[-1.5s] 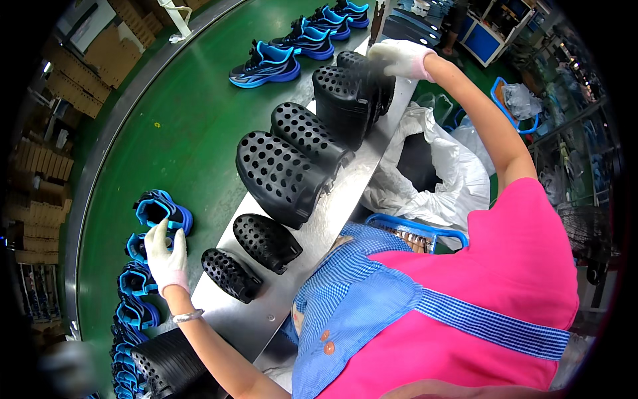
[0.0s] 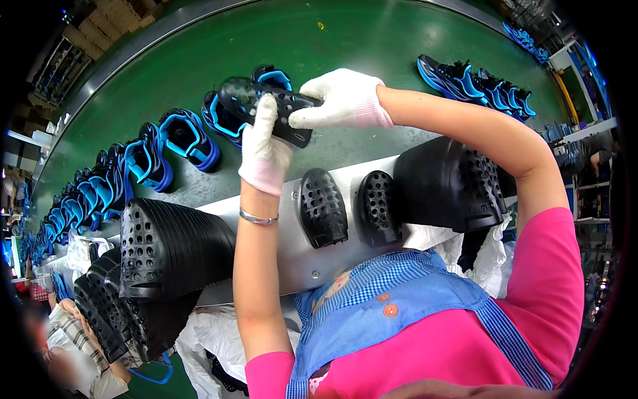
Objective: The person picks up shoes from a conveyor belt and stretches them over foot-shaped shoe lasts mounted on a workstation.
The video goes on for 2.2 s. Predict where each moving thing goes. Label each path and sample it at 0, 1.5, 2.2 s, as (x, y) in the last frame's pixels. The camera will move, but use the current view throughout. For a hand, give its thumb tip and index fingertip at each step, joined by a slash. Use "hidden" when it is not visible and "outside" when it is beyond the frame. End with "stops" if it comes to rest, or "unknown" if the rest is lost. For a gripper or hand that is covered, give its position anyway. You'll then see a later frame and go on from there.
black and blue sneaker: (271, 82) (272, 109) (275, 116)
left hand: (266, 100)/(276, 92) (314, 136)/(299, 133) (303, 128)/(289, 139)
right hand: (296, 119)/(316, 110) (279, 115)/(281, 109) (485, 96)/(487, 96)

